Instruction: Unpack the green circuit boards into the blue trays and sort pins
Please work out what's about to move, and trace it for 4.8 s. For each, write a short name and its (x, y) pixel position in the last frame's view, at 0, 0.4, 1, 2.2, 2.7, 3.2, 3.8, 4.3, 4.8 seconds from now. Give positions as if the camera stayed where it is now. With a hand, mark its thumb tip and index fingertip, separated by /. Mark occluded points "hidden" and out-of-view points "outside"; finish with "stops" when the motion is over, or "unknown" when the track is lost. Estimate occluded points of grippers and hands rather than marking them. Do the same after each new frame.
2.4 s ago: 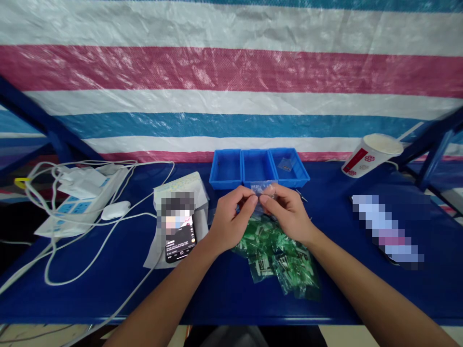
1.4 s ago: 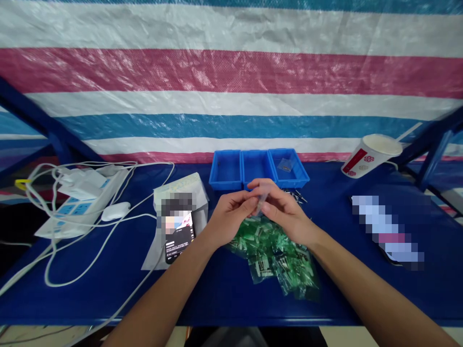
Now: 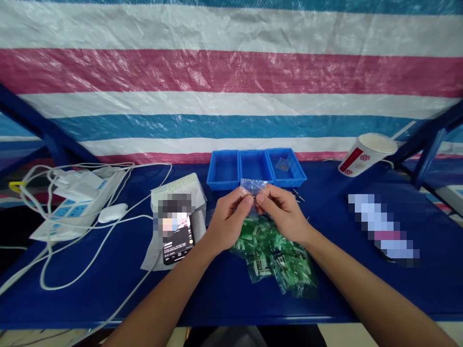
small clear plastic bag: (254, 188) (253, 187) (281, 168) hidden (279, 167) stops
small clear plastic bag: hidden hidden hidden hidden hidden (253, 202) (255, 193) (251, 184) (253, 181)
left hand: (254, 195)/(255, 211) (253, 194)/(251, 212) (253, 196)/(248, 213) (257, 200)/(252, 215) (231, 183)/(231, 199) (245, 194)/(243, 202) (252, 196)/(254, 200) (248, 190)/(248, 194) (248, 191)/(248, 196)
right hand: (258, 197)/(263, 212) (261, 196)/(266, 211) (283, 171)/(282, 170) (281, 160)/(282, 161) (266, 206)/(260, 197) (266, 199)/(264, 203) (262, 185)/(260, 190) (251, 195)/(251, 206) (255, 192)/(256, 199)

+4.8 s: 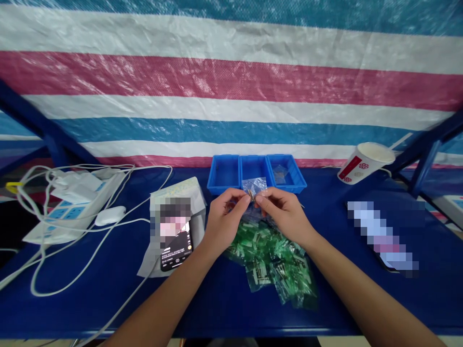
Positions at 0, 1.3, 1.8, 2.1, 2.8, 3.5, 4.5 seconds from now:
small clear plastic bag: (255, 188) (252, 191) (256, 191) (275, 176) (285, 175) (282, 179) (281, 177)
left hand: (249, 197)/(249, 202) (255, 201)/(249, 208) (256, 200)/(254, 206) (251, 199)/(255, 205) (257, 203)/(260, 210) (249, 199)/(253, 202) (241, 191)/(248, 204)
right hand: (257, 199)/(257, 206) (257, 200)/(259, 212) (260, 198)/(262, 212) (278, 180)/(278, 194) (292, 169)/(297, 185) (289, 173)/(286, 176) (242, 229)/(243, 221)

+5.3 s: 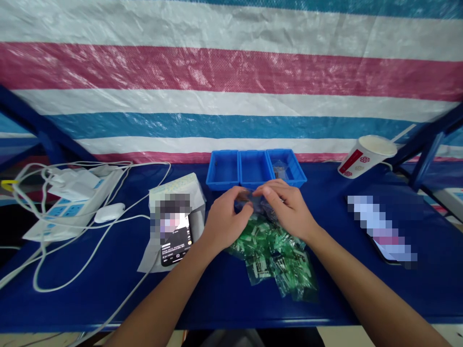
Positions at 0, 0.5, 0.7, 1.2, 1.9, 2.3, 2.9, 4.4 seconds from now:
small clear plastic bag: (253, 200) (261, 196) (259, 193) (257, 188) (263, 191) (288, 166) (281, 170) (281, 170)
left hand: (248, 202)/(251, 199) (255, 201)/(254, 211) (254, 200)/(252, 210) (249, 194)/(251, 211) (253, 199)/(249, 217) (245, 192)/(246, 204) (248, 224)/(248, 230) (248, 183)/(253, 175)
right hand: (262, 191)/(251, 200) (273, 179)/(264, 191) (267, 183)/(267, 197) (257, 197)/(260, 211) (260, 198)/(263, 215) (287, 166)/(286, 181) (277, 175)/(275, 182) (260, 198)/(254, 191)

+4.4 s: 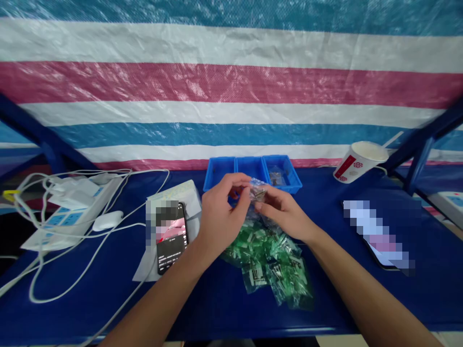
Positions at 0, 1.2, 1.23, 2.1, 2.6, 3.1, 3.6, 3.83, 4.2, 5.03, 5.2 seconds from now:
small clear plastic bag: (257, 190) (253, 199) (253, 199) (251, 196) (253, 200) (272, 178) stops
left hand: (243, 191)/(248, 183) (248, 200)/(246, 217) (248, 199)/(245, 217) (253, 200)/(249, 219) (256, 206)/(249, 222) (247, 197)/(240, 219) (256, 208)/(249, 222) (261, 213)/(254, 226) (260, 215)/(255, 226) (251, 220)/(250, 213) (245, 217)/(252, 210)
right hand: (255, 205)/(249, 198) (255, 198)/(262, 213) (255, 199)/(262, 214) (258, 197)/(265, 216) (258, 201)/(268, 220) (288, 169)/(281, 181) (306, 167)/(303, 170) (279, 182)/(284, 168) (277, 184)/(276, 173) (259, 204)/(254, 198) (257, 208)/(252, 201)

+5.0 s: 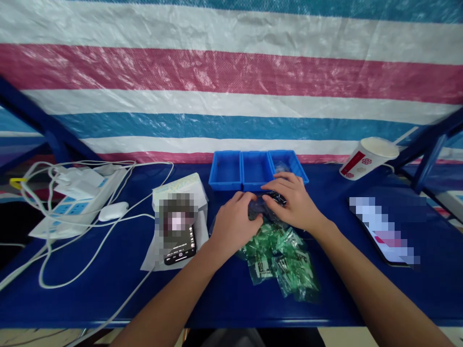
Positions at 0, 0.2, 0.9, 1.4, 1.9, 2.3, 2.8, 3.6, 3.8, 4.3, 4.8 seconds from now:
small clear plastic bag: (257, 206) (256, 205) (259, 199) (263, 194) stops
left hand: (257, 214)/(256, 207) (251, 211)/(258, 204) (256, 199)/(262, 197) (263, 199)/(263, 200) (261, 196)/(262, 201) (265, 199)/(264, 205) (266, 199)/(261, 211) (265, 198)/(260, 215) (264, 198)/(261, 216) (263, 198)/(263, 213) (258, 194)/(253, 210)
right hand: (266, 198)/(260, 192) (263, 201)/(258, 194) (260, 203)/(254, 189) (266, 194)/(267, 194) (267, 193)/(267, 195) (268, 192)/(269, 195) (268, 195)/(274, 205) (266, 194)/(273, 209) (266, 195)/(272, 210) stops

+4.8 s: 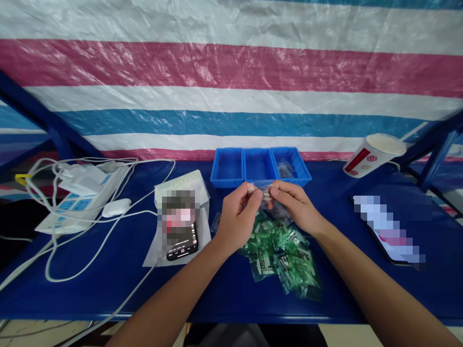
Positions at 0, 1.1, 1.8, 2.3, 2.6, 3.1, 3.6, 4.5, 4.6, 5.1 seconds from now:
small clear plastic bag: (264, 193) (266, 191) (274, 199) (273, 199) (266, 191) (264, 193) (267, 194) (264, 189) stops
left hand: (261, 192)/(255, 208) (266, 194)/(259, 205) (275, 203)/(265, 217) (275, 202)/(266, 215) (267, 195)/(261, 208) (265, 192)/(259, 208) (268, 195)/(264, 205) (261, 195)/(262, 186) (260, 196)/(259, 179) (262, 194)/(268, 184)
right hand: (270, 190)/(271, 206) (272, 192)/(277, 207) (283, 208)/(283, 218) (280, 207)/(281, 219) (271, 194)/(274, 206) (267, 197)/(276, 209) (271, 195)/(281, 208) (277, 184)/(270, 190) (275, 185)/(272, 190) (270, 189)/(270, 178)

